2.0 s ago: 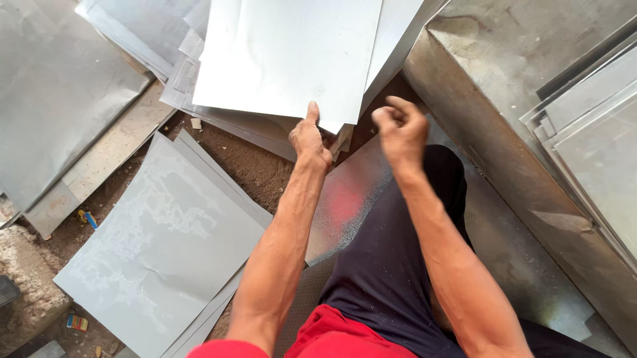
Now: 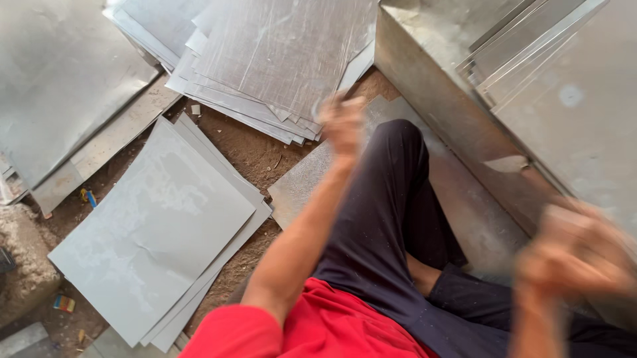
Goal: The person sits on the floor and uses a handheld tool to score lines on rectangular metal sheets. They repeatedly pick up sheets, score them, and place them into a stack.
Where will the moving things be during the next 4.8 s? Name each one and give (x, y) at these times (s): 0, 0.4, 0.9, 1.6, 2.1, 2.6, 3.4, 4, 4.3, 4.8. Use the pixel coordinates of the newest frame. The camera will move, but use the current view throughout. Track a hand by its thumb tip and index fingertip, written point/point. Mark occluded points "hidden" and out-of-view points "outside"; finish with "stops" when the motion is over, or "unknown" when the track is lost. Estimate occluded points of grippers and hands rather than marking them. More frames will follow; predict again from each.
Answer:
scratched metal sheets with a V-shaped stain: (284, 50) (287, 33) (270, 27) (307, 95) outside outside outside stops
left hand: (355, 107)/(351, 96) (293, 110)/(275, 96) (277, 70)/(271, 81) (290, 237)/(298, 231) (518, 170)/(485, 184) (631, 224)/(617, 212) outside (359, 196)/(358, 191) (268, 215)/(266, 210) (236, 222)/(249, 224)
right hand: (525, 195)/(553, 176) (318, 99)/(342, 74) (321, 81)/(345, 66) (342, 132)/(342, 126) outside/(621, 319) outside outside outside (348, 217)/(354, 197) (271, 223)/(282, 210)

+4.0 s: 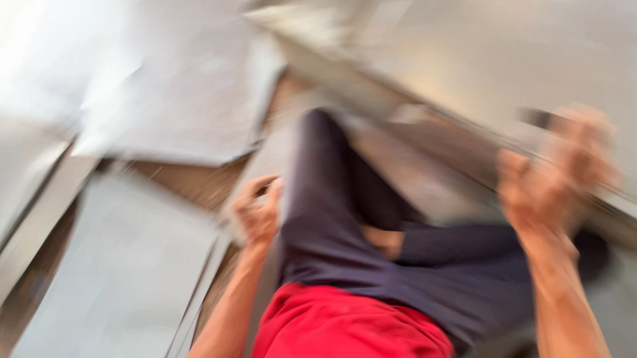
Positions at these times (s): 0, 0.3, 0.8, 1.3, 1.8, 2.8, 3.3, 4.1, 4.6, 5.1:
small dark flat scoring tool: (542, 119) hidden hidden hidden hidden (588, 186) hidden hidden hidden hidden
mottled grey metal sheets: (124, 273) (124, 273) (124, 273) (126, 269) (129, 273) (149, 191) outside (459, 69) stops
plain grey metal sheets: hidden hidden hidden hidden hidden (97, 327) (97, 327) (97, 327) (33, 343) (48, 333)
left hand: (273, 183)/(272, 180) (208, 237)/(205, 232) (185, 257)/(201, 253) (191, 256)/(201, 257) (196, 257)/(209, 254) (223, 253)/(241, 241) (407, 109)/(406, 121) (387, 127)/(386, 114) (188, 322)/(201, 315) (183, 321)/(190, 303)
right hand: (502, 143)/(559, 106) (267, 207)/(269, 186) (215, 243)/(224, 227) (195, 252)/(208, 243) (190, 250)/(204, 244) (200, 232)/(185, 213) outside (521, 171)/(517, 170) (182, 252)/(185, 219) (144, 314)/(119, 306)

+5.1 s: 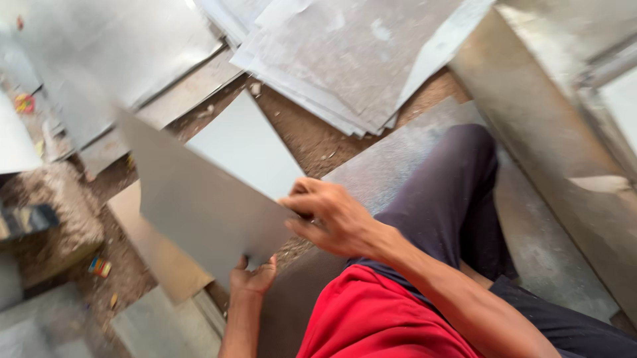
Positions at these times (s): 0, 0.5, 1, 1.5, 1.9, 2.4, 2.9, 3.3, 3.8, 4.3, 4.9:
plain grey metal sheets: (204, 204) outside outside (635, 51) (635, 51) (635, 51) (635, 51) (635, 51) (635, 51) (635, 51) hidden
two-tone grey and bare metal sheets: (234, 149) (234, 149) (234, 149) (234, 149) (219, 196) (273, 125) (326, 54) (332, 31) (366, 27) (375, 75) outside
left hand: (246, 250)/(256, 237) (553, 191)/(562, 217) outside (577, 154)/(577, 141) (251, 252)/(262, 259) (339, 198)/(345, 198) (334, 111)/(322, 116) (346, 78)/(340, 81) (359, 82)/(358, 80) (357, 231)/(360, 230) outside
right hand: (294, 225)/(280, 208) outside outside unknown

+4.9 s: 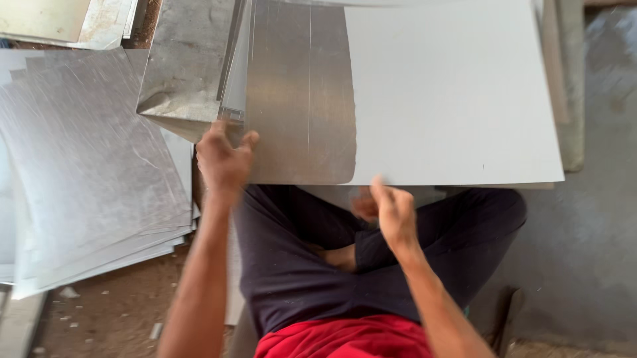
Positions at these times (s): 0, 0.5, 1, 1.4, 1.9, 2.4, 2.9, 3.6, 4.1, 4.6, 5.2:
two-tone grey and bare metal sheets: (398, 89) (301, 80) (301, 80) (301, 80) (301, 80) (301, 80) hidden hidden hidden hidden hidden
scuffed shiny metal sheets: (95, 159) (95, 159) (95, 159) (13, 201) (76, 283) (281, 117) (405, 82) (340, 88) stops
metal sheets with a row of square marks: hidden hidden hidden hidden (68, 125) (68, 125) (68, 125) (68, 125) (86, 212) (112, 246) (215, 160)
left hand: (257, 135)/(242, 127) (247, 137)/(242, 125) (136, 256)/(137, 253) (100, 233)/(117, 240) outside/(128, 357) (245, 271)/(241, 260) (328, 149)/(317, 142) (154, 253)/(144, 250) (131, 248)/(135, 253) outside/(165, 351) (240, 275)/(238, 272)
right hand: (378, 180)/(371, 197) (384, 150)/(380, 149) (165, 224)/(171, 194) (146, 213)/(150, 217) (162, 214)/(157, 218) (336, 203)/(340, 199) (447, 173)/(438, 178) (199, 239)/(196, 212) (146, 234)/(164, 226) (124, 212)/(127, 208) (353, 203)/(352, 217)

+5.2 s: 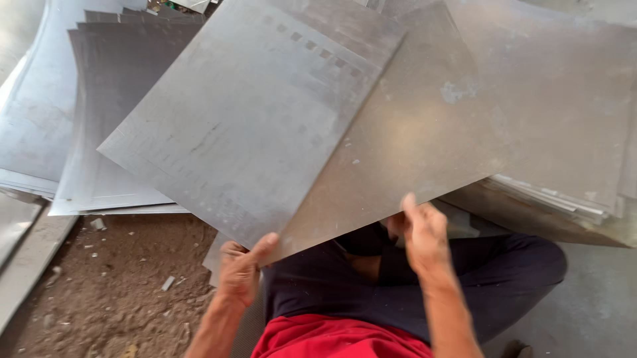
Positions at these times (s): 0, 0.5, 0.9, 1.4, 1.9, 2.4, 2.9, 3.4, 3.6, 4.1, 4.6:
metal sheets with a row of square marks: (269, 124) (258, 114) (349, 126) (463, 91) (420, 73) stops
smooth shiny metal sheets: (114, 89) (114, 89) (114, 89) (114, 89) (114, 89) (118, 150) (157, 192) (133, 222) (118, 221) (154, 265) (294, 165)
left hand: (267, 240)/(265, 236) (270, 245)/(263, 233) (255, 233)/(250, 218) (399, 135)/(386, 129) (309, 123)/(309, 119) (189, 200)/(196, 203) (190, 285)/(192, 275) (188, 291)/(185, 290) (157, 306)/(158, 307) outside (308, 329)/(306, 336)
right hand: (399, 202)/(394, 217) (338, 97)/(352, 53) (464, 210)/(461, 177) (518, 182)/(530, 170) (470, 165)/(488, 149) (213, 179)/(219, 184) (230, 163)/(233, 168) (190, 209)/(209, 208) (202, 244)/(221, 243) (200, 255)/(206, 256) (372, 237)/(375, 234)

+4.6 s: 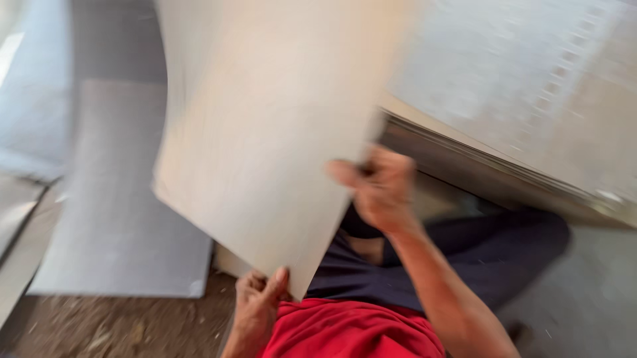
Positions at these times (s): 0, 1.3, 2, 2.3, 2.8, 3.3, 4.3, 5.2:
smooth shiny metal sheets: (274, 119) (413, 55) (413, 55) (413, 55) (413, 55) (413, 55) hidden hidden
streaked silver metal sheets: (119, 199) (119, 199) (147, 120) (162, 118) (179, 193) (407, 90) (435, 74) (435, 74)
plain silver metal sheets: hidden hidden hidden hidden (163, 68) (163, 68) (163, 68) (174, 146)
left hand: (280, 269)/(278, 277) (157, 228)/(118, 246) (189, 174)/(186, 180) (197, 170)/(194, 175) (191, 293)/(197, 287) (305, 218)/(307, 217) (276, 132)/(258, 132) (209, 230)/(215, 237)

